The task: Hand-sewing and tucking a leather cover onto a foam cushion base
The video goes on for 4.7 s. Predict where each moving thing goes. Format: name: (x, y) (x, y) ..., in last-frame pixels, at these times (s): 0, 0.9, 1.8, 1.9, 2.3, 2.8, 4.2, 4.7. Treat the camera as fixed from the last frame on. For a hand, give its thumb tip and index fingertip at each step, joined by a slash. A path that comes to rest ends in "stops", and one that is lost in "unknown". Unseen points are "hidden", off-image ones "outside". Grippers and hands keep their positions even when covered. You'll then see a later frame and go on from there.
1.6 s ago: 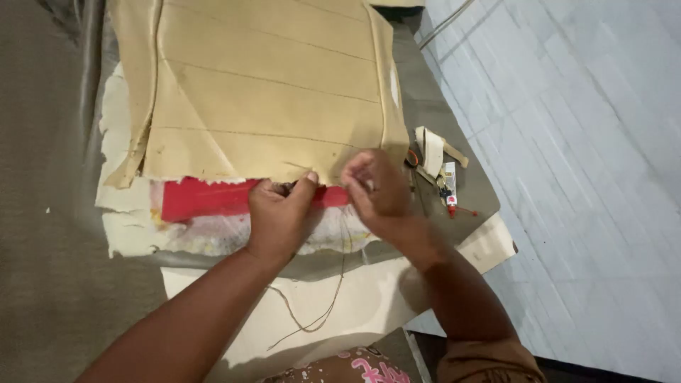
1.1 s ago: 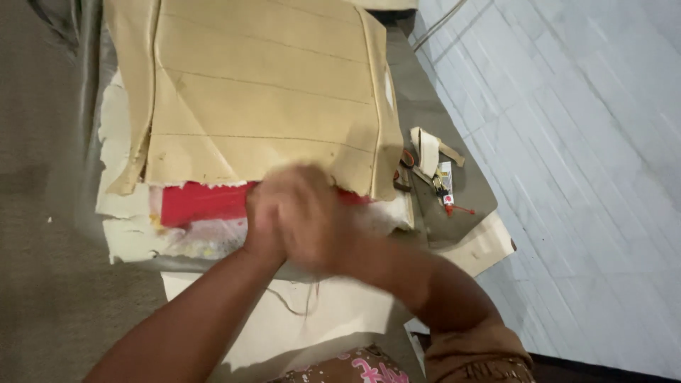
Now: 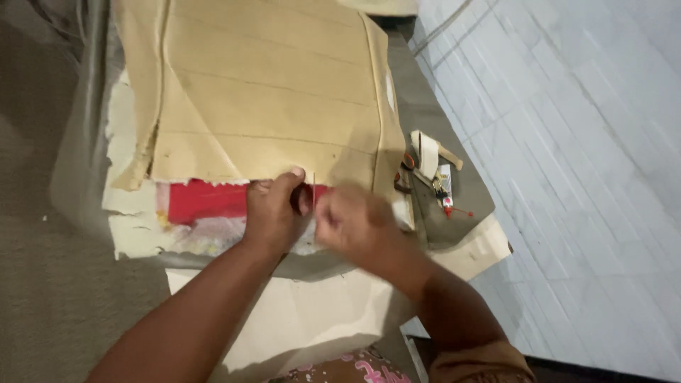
tan leather cover: (266, 89) (268, 86) (265, 85) (265, 85) (266, 87) (270, 84) (277, 102) (276, 99)
sewing needle with brown thread: (315, 191) (327, 182) (321, 179) (320, 178) (273, 173) (264, 294) (329, 241) (337, 202)
left hand: (303, 173)/(309, 205) (314, 186)/(315, 200) (278, 178)/(290, 195) (277, 178)/(289, 195) (289, 181)/(287, 193) (297, 170)/(295, 195) (297, 199)/(306, 225) (303, 200)/(304, 221)
right hand: (313, 213)/(321, 218) (348, 184)/(348, 189) (333, 179)/(325, 177) (332, 179)/(324, 177) (301, 171)/(300, 159) (251, 283)/(257, 301) (335, 255)/(346, 259) (363, 215)/(339, 206)

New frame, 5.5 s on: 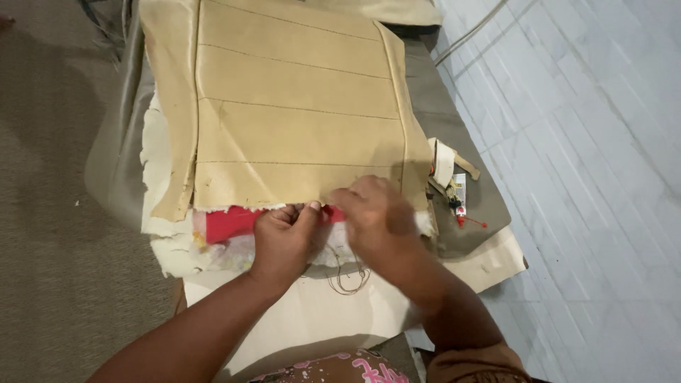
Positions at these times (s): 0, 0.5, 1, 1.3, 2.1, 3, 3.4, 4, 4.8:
left hand: (319, 203)/(323, 218) (298, 196)/(307, 229) (291, 196)/(308, 214) (291, 195)/(308, 210) (291, 197)/(306, 213) (290, 196)/(317, 212) (289, 192)/(315, 210) (285, 188)/(311, 211) (296, 191)/(314, 218)
right hand: (345, 200)/(336, 203) (343, 197)/(337, 198) (341, 197)/(332, 198) (342, 198)/(334, 198) (340, 195)/(331, 196) (337, 200)/(330, 200) (333, 197)/(327, 198) (334, 198)/(328, 198) (322, 200)/(320, 199)

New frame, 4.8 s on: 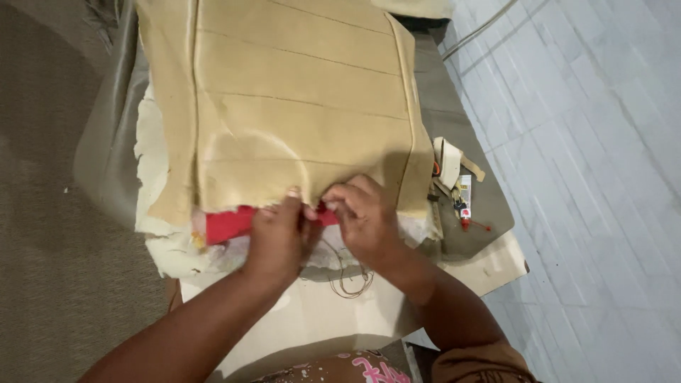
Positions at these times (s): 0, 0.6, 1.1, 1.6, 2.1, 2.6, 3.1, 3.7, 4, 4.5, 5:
tan leather cover: (294, 104) (299, 97) (296, 99) (297, 102) (293, 101) (289, 87) (288, 84) (285, 84) (282, 86) stops
sewing needle with brown thread: (322, 202) (292, 184) (314, 251) (332, 306) (311, 206) (341, 290) (388, 186) (388, 193) (393, 194) (404, 198) (388, 191)
left hand: (300, 189)/(318, 218) (315, 202)/(309, 229) (302, 203)/(307, 232) (290, 189)/(304, 232) (289, 186)/(302, 224) (266, 162)/(277, 194) (362, 199)/(356, 219) (373, 204)/(362, 219) (356, 206)/(350, 224) (366, 205)/(352, 220) (364, 201)/(355, 219)
right hand: (327, 200)/(325, 199) (323, 192)/(322, 186) (261, 237)/(258, 228) (334, 334)/(329, 322) (311, 211)/(317, 216) (350, 303)/(344, 288) (402, 190)/(395, 181) (411, 203)/(406, 200) (416, 202)/(411, 200) (419, 203)/(415, 200) (408, 196)/(402, 198)

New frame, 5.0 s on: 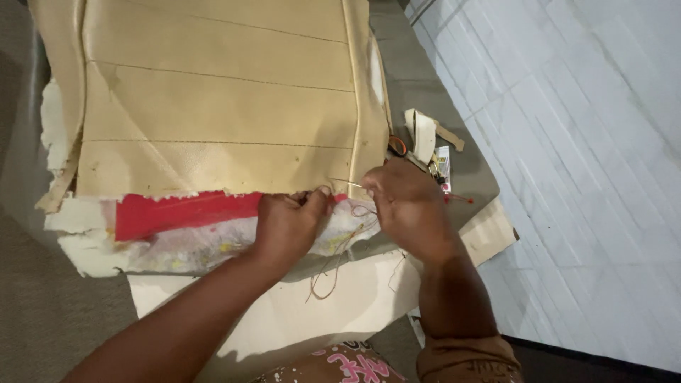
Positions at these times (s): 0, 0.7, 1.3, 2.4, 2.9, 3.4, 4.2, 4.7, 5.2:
sewing needle with brown thread: (347, 182) (370, 177) (335, 185) (329, 182) (317, 181) (281, 177) (292, 282) (295, 217) (323, 197)
left hand: (329, 193)/(324, 212) (322, 192)/(316, 222) (316, 193)/(324, 219) (293, 179)/(316, 207) (297, 177)/(314, 205) (301, 184)/(309, 206) (288, 178)/(291, 219) (287, 178)/(293, 210) (300, 195)/(293, 223)
right hand: (369, 184)/(363, 187) (388, 183)/(381, 186) (360, 187)/(354, 181) (338, 179)/(329, 178) (325, 182)/(320, 170) (309, 181)/(300, 171) (287, 305)/(292, 303) (289, 247)/(295, 251) (340, 209)/(322, 200)

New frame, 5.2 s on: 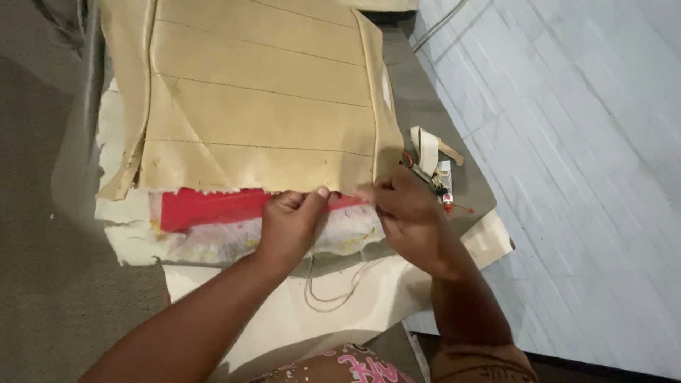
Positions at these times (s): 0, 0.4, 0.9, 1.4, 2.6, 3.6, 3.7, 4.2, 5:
sewing needle with brown thread: (351, 191) (339, 182) (340, 185) (347, 186) (333, 183) (247, 257) (279, 341) (309, 186) (310, 221)
left hand: (322, 194)/(315, 219) (319, 194)/(316, 219) (320, 192)/(316, 216) (319, 194)/(317, 215) (302, 180)/(304, 209) (278, 204)/(288, 192) (310, 182)/(320, 193) (297, 185)/(303, 219) (288, 184)/(304, 215)
right hand: (366, 203)/(350, 195) (361, 186)/(365, 193) (360, 185)/(374, 199) (363, 190)/(373, 197) (342, 179)/(333, 178) (258, 254)/(257, 271) (277, 349)/(280, 359) (299, 204)/(314, 179) (307, 250)/(319, 253)

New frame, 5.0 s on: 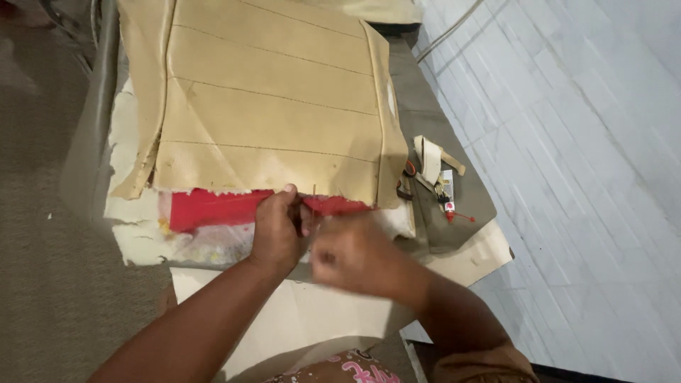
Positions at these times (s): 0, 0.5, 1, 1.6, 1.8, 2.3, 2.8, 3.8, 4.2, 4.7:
sewing needle with brown thread: (316, 223) (327, 203) (342, 192) (326, 184) (322, 186) (320, 184) (310, 182) (301, 186) (314, 184) hidden
left hand: (295, 187)/(309, 218) (344, 232)/(343, 245) (367, 280)/(355, 263) (306, 192)/(314, 207) (306, 191)/(309, 209) (281, 180)/(282, 198) (280, 180)/(291, 201) (285, 181)/(300, 203) (282, 183)/(295, 204) (279, 192)/(278, 207)
right hand: (312, 252)/(325, 255) (336, 182)/(328, 175) (353, 193)/(336, 182) (349, 185)/(344, 189) (334, 186)/(326, 189) (330, 182)/(320, 181) (318, 174)/(316, 181) (302, 180)/(303, 176) (321, 181)/(318, 178) (252, 218)/(249, 216)

